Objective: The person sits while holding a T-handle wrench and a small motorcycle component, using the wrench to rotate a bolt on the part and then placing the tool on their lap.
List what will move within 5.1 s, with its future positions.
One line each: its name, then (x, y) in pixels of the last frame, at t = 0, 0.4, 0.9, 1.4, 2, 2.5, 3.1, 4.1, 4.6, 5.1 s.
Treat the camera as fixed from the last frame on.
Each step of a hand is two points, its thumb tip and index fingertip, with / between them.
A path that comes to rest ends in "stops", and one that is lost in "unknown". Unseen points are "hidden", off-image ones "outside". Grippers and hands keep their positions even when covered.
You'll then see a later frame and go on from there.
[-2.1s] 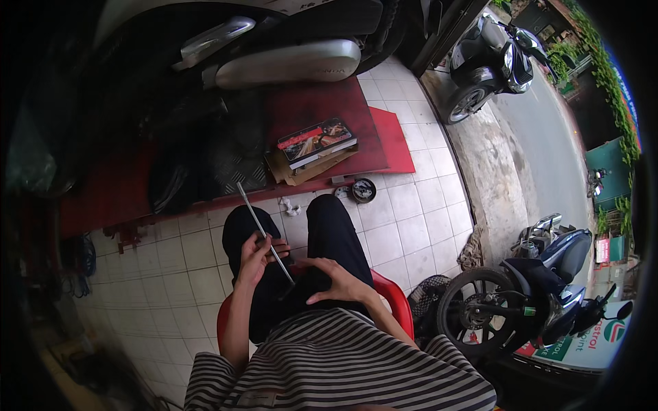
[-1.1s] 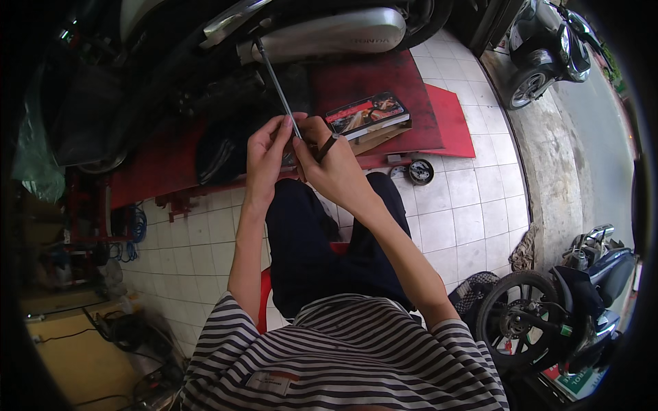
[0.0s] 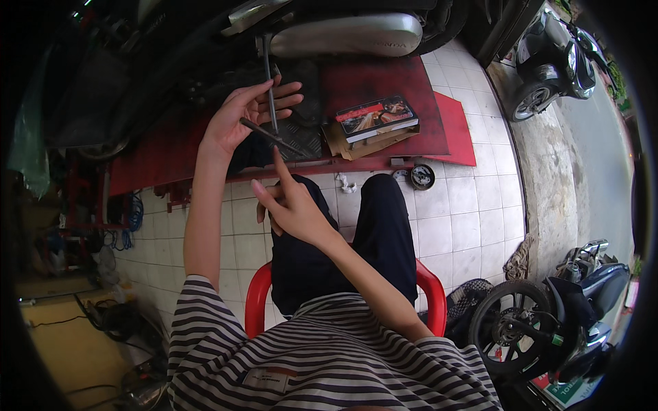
right hand: (256, 187)/(275, 149) (248, 179)/(289, 123) (220, 196)/(237, 132) (224, 193)/(234, 151) (220, 198)/(235, 138) (223, 194)/(230, 157) (275, 164)/(283, 143) (228, 189)/(234, 149) (251, 165)/(286, 115) (256, 176)/(294, 129)

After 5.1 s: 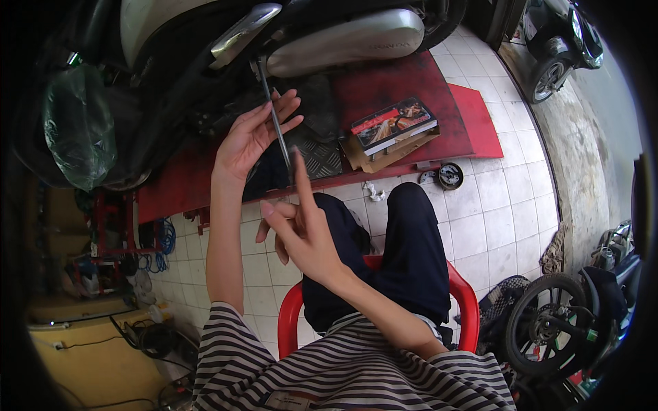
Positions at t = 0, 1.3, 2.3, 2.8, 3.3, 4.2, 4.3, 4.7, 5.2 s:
metal T-handle socket wrench: (276, 121) (279, 192) (284, 216) (274, 143) (274, 128) (265, 128) (265, 127) (266, 125) (275, 123)
left hand: (265, 103)/(280, 96) (274, 192)/(290, 192) (281, 216)/(295, 215) (265, 118)/(279, 114) (264, 104)/(283, 101) (254, 121)/(270, 115) (254, 119)/(270, 113) (252, 114)/(270, 108) (267, 112)/(282, 107)
right hand: (268, 210)/(303, 154) (269, 55)/(274, 52) (278, 58)/(283, 40) (312, 212)/(301, 200) (311, 179)/(308, 174) (295, 177)/(294, 171) (294, 176)/(296, 169) (296, 163)/(304, 158) (264, 181)/(266, 159)

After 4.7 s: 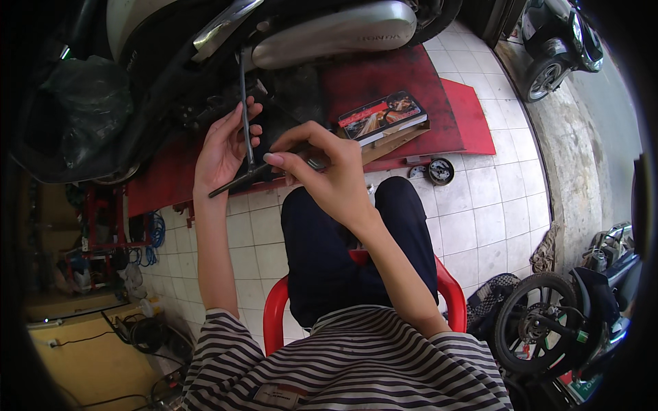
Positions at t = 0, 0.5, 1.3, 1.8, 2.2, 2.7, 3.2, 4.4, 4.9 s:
metal T-handle socket wrench: (246, 119) (255, 117) (259, 118) (257, 119) (261, 118) (270, 177) (306, 227) (282, 169) (249, 124)
left hand: (233, 107)/(252, 101) (248, 105)/(264, 100) (250, 102)/(266, 96) (248, 102)/(264, 95) (249, 101)/(265, 95) (266, 176)/(282, 170) (306, 229)/(315, 230) (276, 165)/(293, 160) (240, 109)/(257, 103)
right hand: (273, 158)/(282, 153) (241, 177)/(243, 154) (242, 209)/(250, 179) (239, 215)/(249, 185) (234, 228)/(241, 189) (309, 92)/(309, 85) (266, 35)/(268, 44) (340, 199)/(327, 194) (301, 181)/(294, 174)

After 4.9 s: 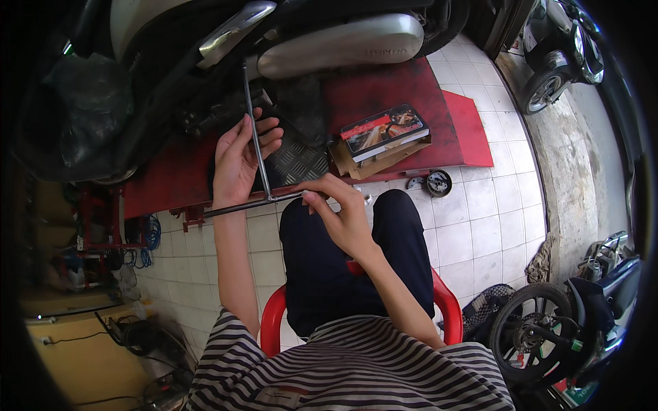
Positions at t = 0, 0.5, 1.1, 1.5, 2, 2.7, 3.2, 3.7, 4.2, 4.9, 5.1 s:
metal T-handle socket wrench: (255, 136) (257, 133) (272, 129) (262, 133) (264, 130) (265, 134) (268, 131) (260, 151) (287, 225) (289, 242) (296, 248)
left hand: (245, 118)/(262, 113) (244, 116)/(262, 109) (268, 120)/(279, 114) (257, 122)/(271, 117) (256, 122)/(272, 116) (257, 118)/(272, 113) (258, 114)/(274, 108) (251, 138)/(270, 132) (287, 240)/(300, 238) (290, 252)/(301, 250) (297, 255)/(307, 252)
right hand: (306, 196)/(299, 188) (306, 190)/(300, 183) (256, 212)/(256, 181) (295, 203)/(317, 166) (247, 237)/(255, 196) (272, 217)/(288, 182) (281, 215)/(300, 178) (343, 175)/(332, 174) (257, 58)/(273, 51) (352, 116)/(356, 117) (392, 164)/(393, 168)

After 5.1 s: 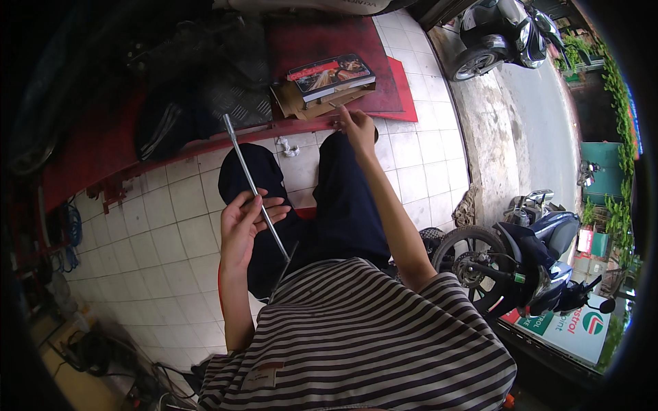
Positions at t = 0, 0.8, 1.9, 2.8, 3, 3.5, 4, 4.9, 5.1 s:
metal T-handle socket wrench: (254, 190) (328, 144) (411, 44) (416, 45) (416, 43) (420, 45) stops
left hand: (256, 197)/(266, 194) (333, 147)/(334, 148) (413, 36)/(407, 42) (419, 36)/(415, 43) (417, 35)/(414, 40) (421, 36)/(418, 41) (424, 41)/(419, 48) (416, 44)/(417, 46) (414, 44)/(416, 44)
right hand: (341, 106)/(339, 111) (362, 216)/(345, 191) (414, 90)/(414, 83) (420, 92)/(421, 83) (417, 93)/(421, 82) (426, 95)/(436, 82) (428, 97)/(432, 79) (424, 109)/(400, 97) (460, 106)/(442, 85)

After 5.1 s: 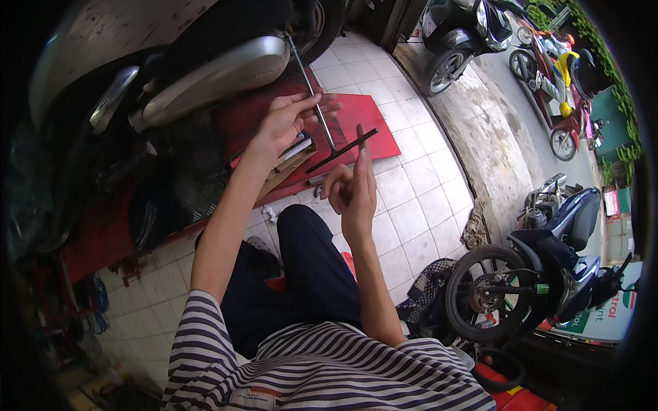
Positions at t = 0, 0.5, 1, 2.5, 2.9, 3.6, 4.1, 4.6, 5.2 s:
metal T-handle socket wrench: (316, 103) (316, 97) (316, 99) (314, 103) (312, 103) (299, 138) (253, 220) (253, 226) (304, 117)
left hand: (317, 96)/(324, 94) (316, 90)/(325, 89) (316, 92)/(326, 91) (320, 108)/(328, 107) (318, 110)/(326, 108) (307, 149)/(318, 147) (264, 241)/(272, 235) (262, 247)/(271, 240) (311, 119)/(318, 117)
right hand: (367, 157)/(355, 133) (340, 159)/(331, 135) (362, 141)/(355, 130) (305, 180)/(294, 163) (341, 165)/(335, 139) (382, 115)/(362, 119) (297, 37)/(305, 45) (301, 41)/(305, 38) (359, 177)/(341, 163)

